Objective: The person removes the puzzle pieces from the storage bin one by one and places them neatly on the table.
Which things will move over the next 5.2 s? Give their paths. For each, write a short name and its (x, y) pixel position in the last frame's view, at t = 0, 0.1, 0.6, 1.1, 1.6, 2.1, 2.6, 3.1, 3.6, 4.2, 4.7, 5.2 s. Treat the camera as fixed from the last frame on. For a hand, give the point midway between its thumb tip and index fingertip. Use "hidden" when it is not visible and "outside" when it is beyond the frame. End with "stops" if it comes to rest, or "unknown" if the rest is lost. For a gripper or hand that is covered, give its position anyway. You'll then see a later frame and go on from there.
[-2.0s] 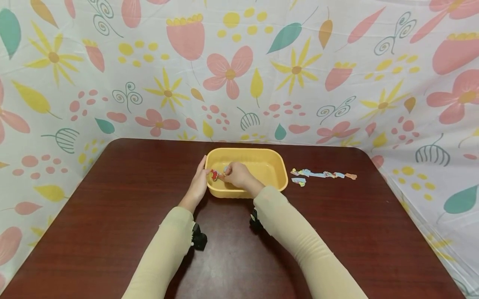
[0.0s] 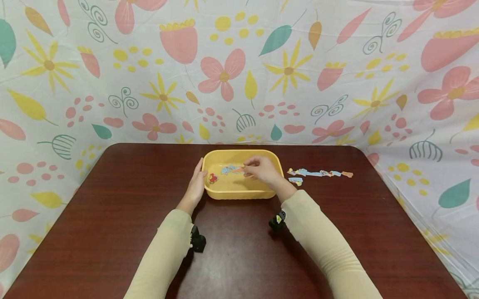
orange puzzle piece: (238, 170) (240, 169) (253, 166) (266, 163) (277, 165) (289, 166) (300, 171) (309, 176) (312, 180) stops
right hand: (251, 166) (253, 166) (265, 162) (279, 160) (291, 160) (304, 163) (314, 166) (322, 170) (325, 174) (326, 174) (329, 172) (324, 166)

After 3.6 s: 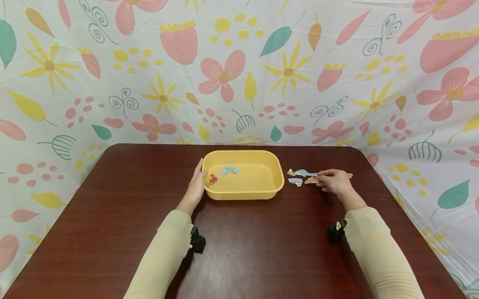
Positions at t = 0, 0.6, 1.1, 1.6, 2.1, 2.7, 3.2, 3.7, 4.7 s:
right hand: (325, 175) (326, 174) (329, 173) (323, 167) (313, 162) (299, 158) (286, 155) (271, 155) (243, 161)

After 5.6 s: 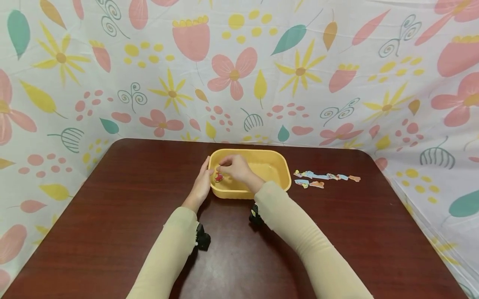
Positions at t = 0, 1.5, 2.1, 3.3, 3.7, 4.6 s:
red puzzle piece: (219, 177) (219, 178) (222, 178) (236, 169) (241, 167) (266, 162)
right hand: (226, 167) (227, 174) (231, 173) (246, 164) (252, 161) (277, 158)

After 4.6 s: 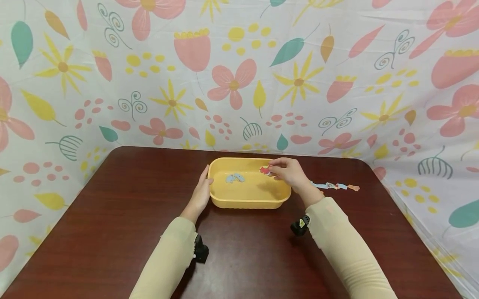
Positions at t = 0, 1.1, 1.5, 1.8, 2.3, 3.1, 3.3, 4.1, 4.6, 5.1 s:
red puzzle piece: (265, 170) (296, 174) (311, 181) (320, 185) (328, 191) stops
right hand: (276, 166) (308, 170) (325, 176) (333, 181) (341, 187) (342, 181) (337, 177) (306, 164) (286, 160) (269, 162)

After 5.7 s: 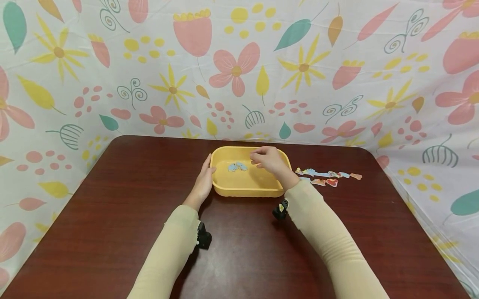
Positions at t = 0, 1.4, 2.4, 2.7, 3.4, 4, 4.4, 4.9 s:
light blue puzzle piece: (242, 166) (239, 164) (241, 164) (244, 163) (250, 160) (266, 158) (276, 157) (288, 158)
right hand: (258, 155) (249, 165) (250, 165) (249, 161) (259, 157) (276, 154) (287, 152) (300, 153)

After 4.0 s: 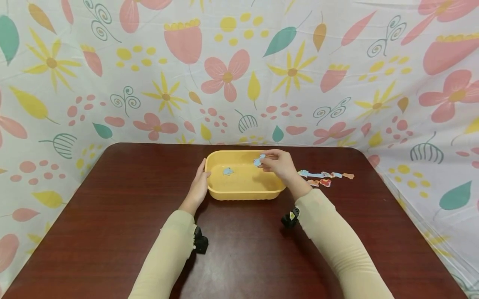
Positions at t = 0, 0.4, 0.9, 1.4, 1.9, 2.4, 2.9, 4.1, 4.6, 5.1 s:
light blue puzzle piece: (259, 160) (269, 159) (281, 160) (293, 163) (307, 166) (324, 172) (335, 179) (336, 183) (336, 183) hidden
right hand: (269, 156) (280, 154) (292, 155) (305, 158) (321, 162) (339, 168) (350, 175) (354, 176) (343, 167) (325, 160)

